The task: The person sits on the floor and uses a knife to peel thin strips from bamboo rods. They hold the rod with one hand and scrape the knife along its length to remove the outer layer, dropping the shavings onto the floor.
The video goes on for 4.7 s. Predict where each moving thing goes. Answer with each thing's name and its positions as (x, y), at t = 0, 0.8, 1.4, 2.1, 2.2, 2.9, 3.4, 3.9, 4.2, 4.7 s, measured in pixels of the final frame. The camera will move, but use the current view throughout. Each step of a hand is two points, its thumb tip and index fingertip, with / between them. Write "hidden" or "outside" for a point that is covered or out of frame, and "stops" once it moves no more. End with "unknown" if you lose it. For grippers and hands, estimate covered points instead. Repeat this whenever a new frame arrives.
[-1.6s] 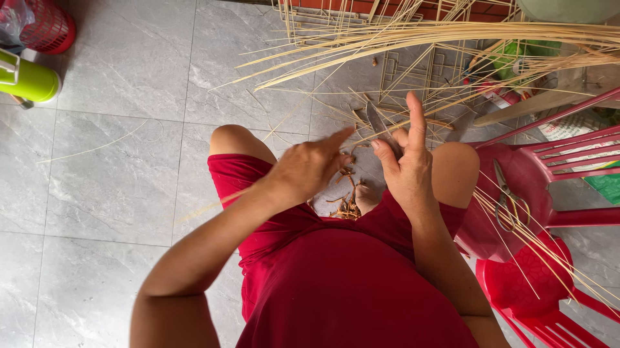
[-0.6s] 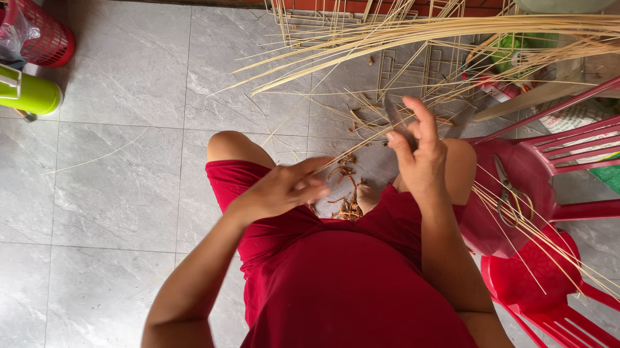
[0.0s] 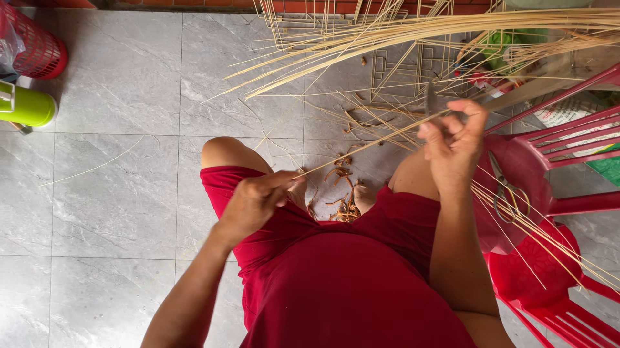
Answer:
black-handled knife: (433, 130) (456, 132) (490, 122) (404, 150) (385, 151) (390, 140) (387, 147) (373, 159) (380, 161) outside
thin bamboo strip: (373, 143) (373, 142) (353, 154) (331, 117) (341, 124) (365, 124) (359, 130) (350, 129) (365, 129) (483, 198)
left hand: (286, 188)/(302, 175) (300, 177)/(313, 161) (246, 202)/(257, 189) (285, 168)/(298, 167) (298, 169)/(309, 171) (308, 169)/(320, 170) (322, 156)/(333, 153) (335, 149)/(339, 127) (342, 157)/(343, 138) (299, 165)/(304, 164)
right hand: (423, 123)/(453, 104) (444, 114)/(494, 73) (487, 103)/(539, 72) (395, 123)/(384, 114) (372, 127)/(363, 116) (375, 116)/(369, 116) (371, 124)/(363, 114) (352, 135)/(351, 134) (366, 131)/(369, 136) outside

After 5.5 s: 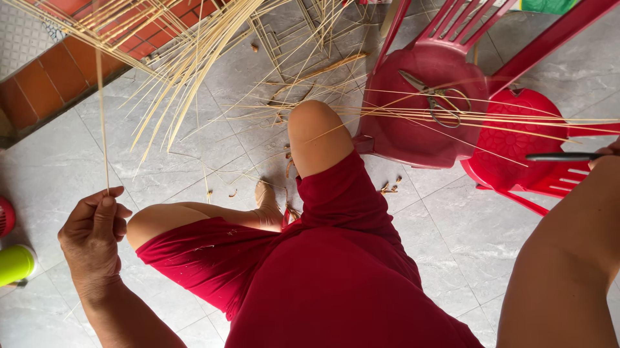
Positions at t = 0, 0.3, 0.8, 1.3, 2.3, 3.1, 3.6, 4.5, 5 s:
black-handled knife: (591, 157) (584, 155) (570, 144) (377, 138) (234, 143) (221, 190) (221, 173) (230, 152) (256, 113)
thin bamboo strip: (102, 106) (58, 149) (66, 156) (192, 131) (214, 144) (189, 161) (191, 168) (195, 159) (207, 163)
left hand: (111, 195)/(118, 191) (90, 222)/(96, 216) (106, 228)/(107, 222) (186, 202)/(191, 192) (201, 209)/(204, 196) (186, 220)/(188, 210) (188, 230)/(188, 219) (184, 228)/(188, 216) (184, 249)/(186, 235)
right hand: (606, 128)/(606, 132) (599, 129)/(597, 133) (565, 116)/(562, 120) (364, 107)/(356, 115) (213, 112)/(202, 133) (202, 189)/(190, 175) (199, 170)/(191, 157) (207, 145)/(200, 135) (231, 93)/(227, 84)

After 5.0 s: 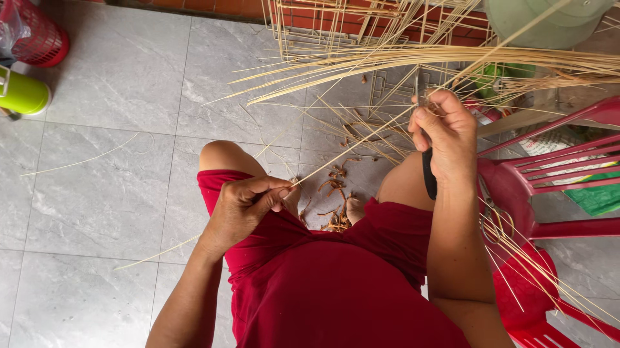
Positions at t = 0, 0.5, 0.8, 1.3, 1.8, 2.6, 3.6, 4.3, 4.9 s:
black-handled knife: (424, 135) (465, 124) (495, 117) (512, 125) (355, 159) (366, 158) (398, 154) (413, 142) (393, 159)
thin bamboo strip: (358, 143) (351, 149) (326, 159) (234, 117) (347, 111) (355, 127) (374, 125) (363, 125) (349, 128)
left hand: (281, 193)/(291, 184) (252, 200)/(261, 191) (215, 207)/(223, 198) (181, 185)/(192, 177) (305, 155)/(314, 149) (302, 163)/(303, 157) (314, 159)/(320, 152) (302, 157)/(306, 151) (293, 149)/(293, 142)
right hand: (420, 108)/(422, 100) (465, 91)/(466, 86) (501, 82)/(502, 78) (524, 89)/(543, 69) (346, 138)/(334, 114) (354, 140)/(352, 126) (384, 133)/(381, 112) (410, 112)/(408, 99) (387, 134)/(383, 114)

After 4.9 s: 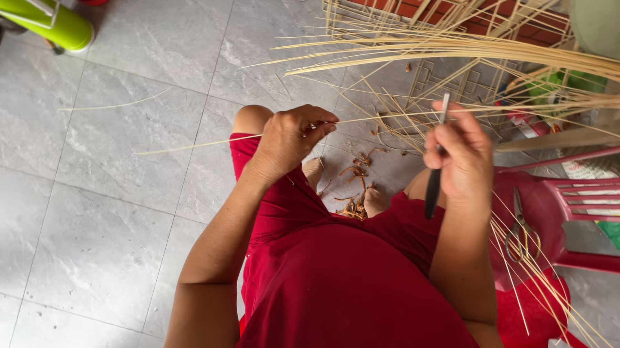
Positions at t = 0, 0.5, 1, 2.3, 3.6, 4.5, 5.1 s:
black-handled knife: (438, 155) (378, 159) (467, 140) (445, 149) outside (495, 249) (514, 178)
thin bamboo strip: (397, 115) (410, 110) (428, 112) (428, 115) (556, 199) (520, 244) hidden
left hand: (334, 128)/(334, 121) (343, 136)/(342, 132) (330, 145)/(332, 142) (350, 145)/(353, 143) (386, 145)/(397, 134) (382, 156)/(394, 139) (338, 133)/(343, 128)
right hand: (437, 127)/(436, 104) (367, 139)/(368, 121) (474, 106)/(477, 93) (443, 121)/(444, 107) outside (515, 229)/(518, 227) (507, 170)/(511, 167)

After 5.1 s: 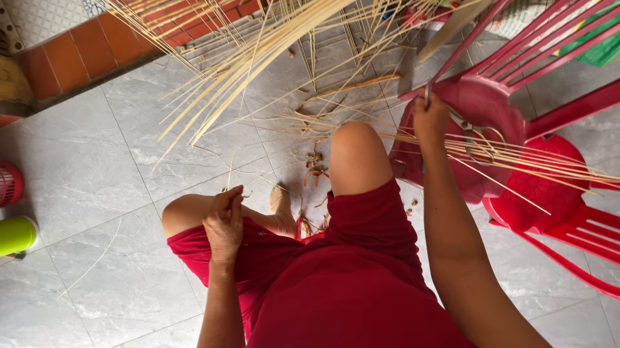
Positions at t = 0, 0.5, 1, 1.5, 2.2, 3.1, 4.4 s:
black-handled knife: (427, 102) (365, 89) (376, 54) (380, 59) (376, 74) (412, 72) (320, 201)
thin bamboo strip: hidden hidden (380, 23) (380, 27) (369, 45) (265, 105) (111, 180)
left hand: (239, 195)/(240, 188) (248, 182)/(249, 173) (251, 183)/(251, 175) (250, 185)/(251, 178) (252, 173)/(249, 160) (88, 223)/(90, 211) (152, 231)/(164, 217)
right hand: (417, 100)/(419, 93) (358, 58)/(358, 58) (384, 6)/(385, 12) (382, 14)/(384, 18) (367, 40)/(370, 40) (409, 28)/(406, 35) (299, 177)/(302, 191)

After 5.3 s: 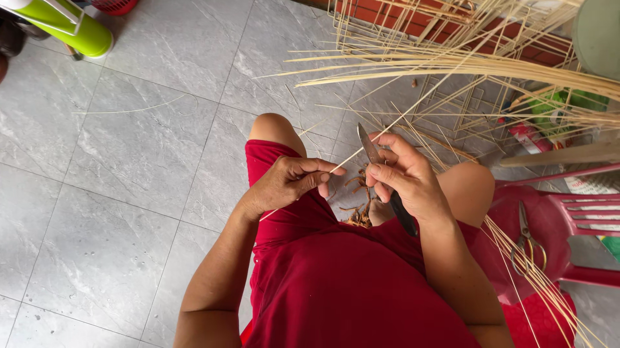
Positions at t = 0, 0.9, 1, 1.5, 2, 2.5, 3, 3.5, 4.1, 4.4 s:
black-handled knife: (386, 179) (447, 164) (458, 163) (482, 173) (467, 171) (552, 181) (512, 169) (410, 192) (419, 195) (442, 186)
thin bamboo strip: (412, 108) (452, 123) (463, 123) (478, 127) (470, 128) (373, 111) (465, 136) (472, 130) (483, 137) (472, 137)
left hand: (327, 177)/(342, 172) (312, 177)/(321, 172) (301, 177)/(309, 173) (322, 167)/(329, 164) (334, 168)/(343, 164) (298, 161)/(306, 157) (345, 169)/(349, 165) (369, 169)/(376, 167) (383, 172)/(387, 167) (367, 171)/(369, 169)
right hand: (374, 167)/(369, 138) (439, 147)/(444, 123) (449, 144)/(455, 121) (480, 147)/(487, 124) (464, 149)/(472, 128) (561, 152)/(590, 126) (516, 148)/(522, 122) (406, 177)/(403, 147) (421, 176)/(419, 147) (431, 168)/(427, 144)

